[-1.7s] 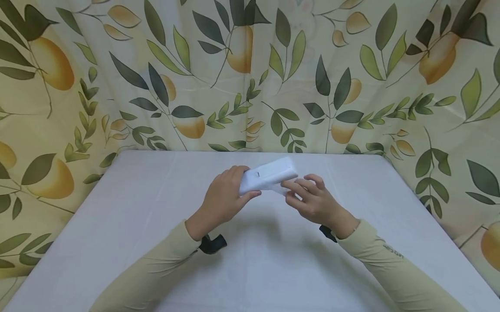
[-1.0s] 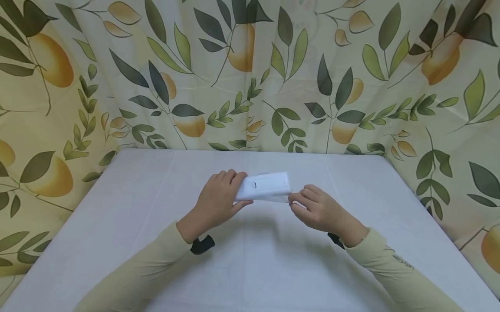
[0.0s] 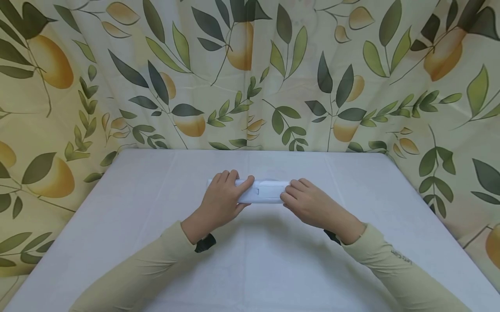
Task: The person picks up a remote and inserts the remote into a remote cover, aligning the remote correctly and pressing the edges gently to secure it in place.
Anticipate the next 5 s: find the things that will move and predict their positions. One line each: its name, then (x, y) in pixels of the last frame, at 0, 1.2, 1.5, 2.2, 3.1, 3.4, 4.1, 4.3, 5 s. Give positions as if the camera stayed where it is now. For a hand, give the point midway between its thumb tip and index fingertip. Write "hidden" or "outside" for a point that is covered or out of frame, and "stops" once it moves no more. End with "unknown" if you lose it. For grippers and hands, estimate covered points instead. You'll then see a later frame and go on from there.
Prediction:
white remote control: (249, 192) (249, 190) (252, 194) (247, 197) (251, 205) (253, 205) (252, 209) stops
clear remote cover: (252, 190) (250, 189) (254, 193) (249, 197) (253, 204) (254, 205) (253, 208) stops
left hand: (260, 191) (258, 190) (262, 194) (253, 197) (257, 205) (258, 203) (258, 208) stops
right hand: (294, 202) (297, 202) (298, 193) (289, 210) (291, 213) (281, 213) stops

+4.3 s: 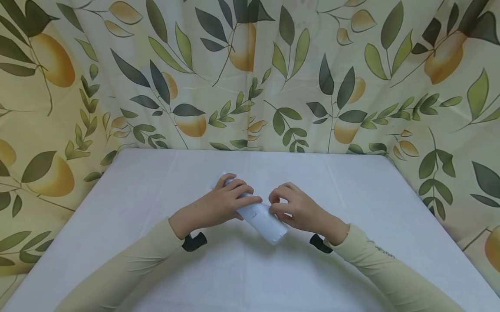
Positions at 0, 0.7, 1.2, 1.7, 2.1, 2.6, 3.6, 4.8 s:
white remote control: (252, 211) (252, 213) (254, 216) (256, 222) (256, 223) (254, 222) (256, 209) (257, 201)
clear remote cover: (254, 211) (254, 212) (256, 215) (259, 221) (259, 222) (257, 221) (258, 209) (258, 201)
left hand: (259, 211) (259, 212) (259, 213) (259, 219) (261, 221) (258, 220) (262, 209) (277, 198)
right hand: (282, 212) (281, 211) (293, 222) (304, 236) (303, 235) (299, 236) (301, 227) (286, 201)

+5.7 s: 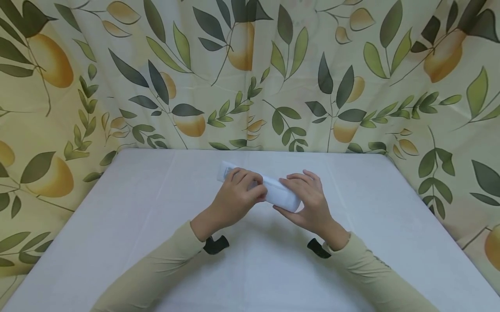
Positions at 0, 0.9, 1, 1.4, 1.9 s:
white remote control: (260, 186) (266, 176) (266, 171) (263, 162) (261, 164)
clear remote cover: (260, 186) (266, 176) (266, 171) (263, 162) (261, 164)
left hand: (273, 195) (244, 174) (246, 170) (248, 164) (248, 163)
right hand: (287, 193) (300, 180) (299, 176) (292, 165) (289, 165)

